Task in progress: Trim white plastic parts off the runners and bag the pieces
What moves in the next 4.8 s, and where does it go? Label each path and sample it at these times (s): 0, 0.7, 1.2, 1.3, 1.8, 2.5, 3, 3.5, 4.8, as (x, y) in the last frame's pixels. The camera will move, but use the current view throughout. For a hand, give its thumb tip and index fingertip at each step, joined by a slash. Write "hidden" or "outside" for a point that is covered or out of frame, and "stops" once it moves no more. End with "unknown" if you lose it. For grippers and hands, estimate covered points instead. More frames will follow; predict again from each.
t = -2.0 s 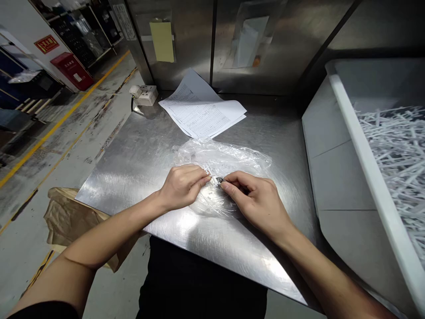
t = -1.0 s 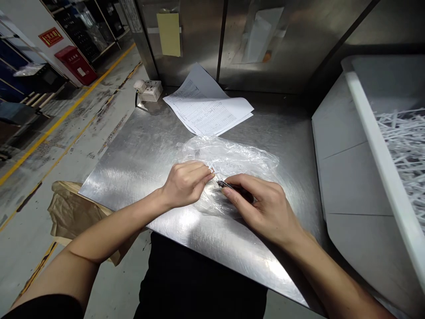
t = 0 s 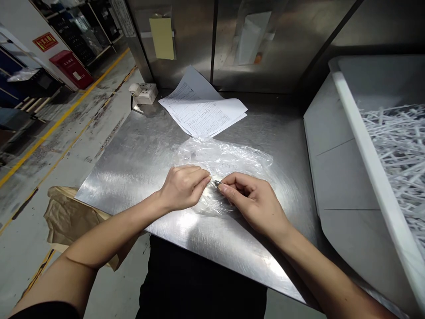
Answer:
small metal nippers: (218, 183) (227, 174) (225, 175) (225, 174) (224, 177) (227, 175) (221, 180) (220, 180) (228, 173)
white plastic runner with parts: (212, 179) (219, 184) (220, 188) (220, 188) (221, 188) (221, 187) (219, 190) (219, 190) (216, 178)
left hand: (209, 177)/(209, 181) (214, 185)/(212, 188) (216, 187)/(211, 193) (215, 187)/(212, 193) (216, 188)/(210, 196) (216, 188)/(211, 194) (211, 186)/(210, 196) (210, 186)/(208, 197) (214, 179)/(212, 182)
right hand: (219, 184)/(222, 194) (228, 177)/(227, 182) (226, 178)/(226, 183) (226, 178)/(226, 183) (226, 179)/(226, 184) (227, 178)/(227, 185) (223, 184)/(222, 188) (223, 183)/(223, 189) (230, 176)/(229, 179)

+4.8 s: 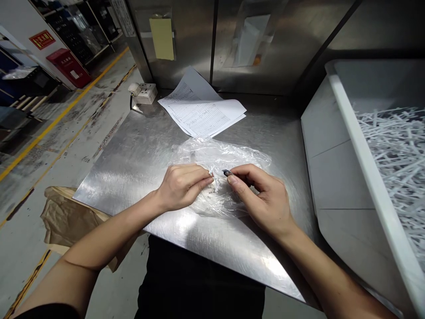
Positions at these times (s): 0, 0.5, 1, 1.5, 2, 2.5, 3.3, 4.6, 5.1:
small metal nippers: (227, 173) (223, 177) (222, 177) (221, 179) (221, 179) (222, 181) (218, 182) (223, 177) (216, 181)
white plastic runner with parts: (215, 178) (213, 176) (212, 176) (212, 176) (213, 176) (211, 174) (211, 178) (154, 195) hidden
left hand: (213, 179)/(211, 182) (209, 175)/(210, 174) (209, 174)/(209, 175) (209, 175)/(210, 178) (209, 175)/(209, 179) (207, 173)/(206, 178) (208, 175)/(207, 178) (158, 200)/(156, 199) (69, 236)/(65, 238)
right hand: (229, 176)/(228, 180) (225, 180)/(225, 184) (224, 181)/(223, 184) (224, 182)/(223, 184) (223, 180)/(224, 187) (224, 185)/(224, 186) (219, 183)/(220, 190) (225, 179)/(227, 183) (215, 184)/(217, 182)

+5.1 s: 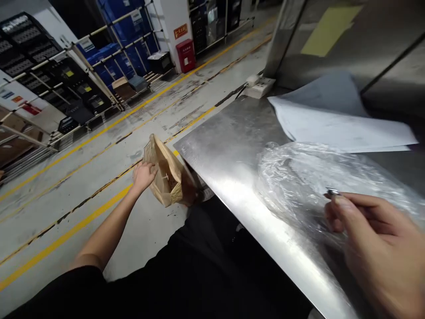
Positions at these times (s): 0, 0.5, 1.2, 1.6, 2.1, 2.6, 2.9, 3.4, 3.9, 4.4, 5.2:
small metal nippers: (333, 194) (338, 189) (329, 186) (334, 188) (361, 190) (394, 193) (372, 196) (360, 195) (360, 196) (347, 196) (352, 197)
white plastic runner with parts: hidden hidden hidden hidden outside (354, 200) (336, 202) (336, 204) (339, 206) (335, 207) (335, 207)
right hand: (329, 196)/(330, 196) (335, 188)/(332, 191) (321, 186)/(326, 192) (320, 186)/(326, 188) (372, 188)/(358, 184) (394, 198)/(380, 198) (374, 200)/(364, 200) (363, 200)/(357, 201) (362, 201)/(355, 200) (352, 198)/(341, 204) (355, 202)/(348, 203)

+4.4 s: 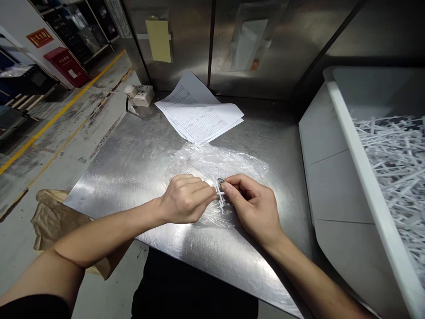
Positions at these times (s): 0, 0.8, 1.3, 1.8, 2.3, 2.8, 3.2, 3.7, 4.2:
white plastic runner with parts: (220, 195) (220, 195) (219, 195) (221, 197) (220, 192) (212, 178) stops
left hand: (216, 194)/(210, 199) (214, 192)/(212, 197) (209, 192)/(206, 200) (212, 193)/(208, 201) (210, 193)/(210, 198) (206, 179)/(211, 180) (208, 179)/(208, 182) (209, 180)/(206, 188) (208, 179)/(207, 186)

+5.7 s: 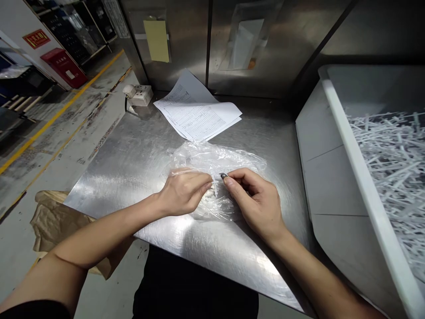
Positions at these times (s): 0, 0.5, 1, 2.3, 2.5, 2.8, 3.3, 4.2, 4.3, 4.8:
small metal nippers: (224, 176) (223, 177) (221, 179) (219, 183) (225, 186) (226, 187) (225, 189) (224, 186) (222, 185) (223, 179)
white plastic runner with parts: (215, 184) (219, 190) (220, 192) (217, 190) (217, 189) (217, 188) (218, 189) (218, 189) (218, 189) (222, 190)
left hand: (209, 183)/(209, 187) (213, 191)/(206, 199) (215, 194)/(207, 202) (212, 192)/(206, 200) (212, 192)/(206, 200) (210, 190)/(205, 199) (208, 191)/(206, 200) (213, 193)/(207, 199) (214, 194)/(207, 200) (211, 190)/(211, 196)
right hand: (227, 177)/(226, 184) (225, 180)/(225, 185) (224, 180)/(224, 189) (222, 186)/(221, 189) (224, 188)/(223, 191) (223, 190)/(223, 191) (226, 193)/(224, 192) (224, 189)/(223, 191) (223, 187)/(222, 191) (226, 179)/(227, 189)

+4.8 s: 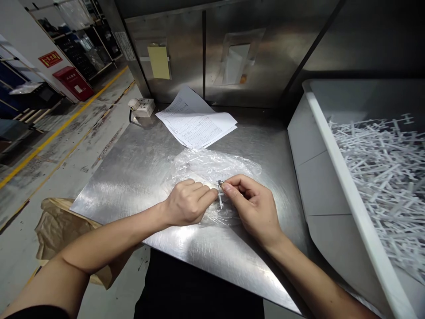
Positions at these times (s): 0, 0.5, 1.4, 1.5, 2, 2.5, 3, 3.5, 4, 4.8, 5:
small metal nippers: (220, 183) (227, 177) (218, 188) (218, 188) (219, 184) (218, 186) (221, 184) (233, 175) (224, 183) (220, 188) (230, 185)
white plastic runner with parts: (220, 194) (209, 182) (205, 181) (205, 181) (209, 179) (211, 182) (212, 186) (213, 195) (210, 181) (207, 183) (207, 176)
left hand: (210, 194)/(210, 200) (205, 183)/(211, 187) (204, 178)/(199, 190) (204, 179)/(199, 191) (208, 180)/(204, 191) (206, 181)/(204, 191) (205, 187)/(203, 194) (209, 195)/(204, 201) (207, 186)/(210, 188) (204, 184)/(205, 188) (205, 182)/(211, 182)
right hand: (223, 183)/(225, 193) (230, 178)/(229, 184) (219, 191)/(217, 191) (219, 191)/(217, 191) (223, 186)/(222, 191) (221, 185)/(221, 194) (225, 187)/(224, 191) (236, 179)/(234, 181) (224, 187)/(222, 186) (221, 192)/(215, 189) (230, 188)/(226, 186)

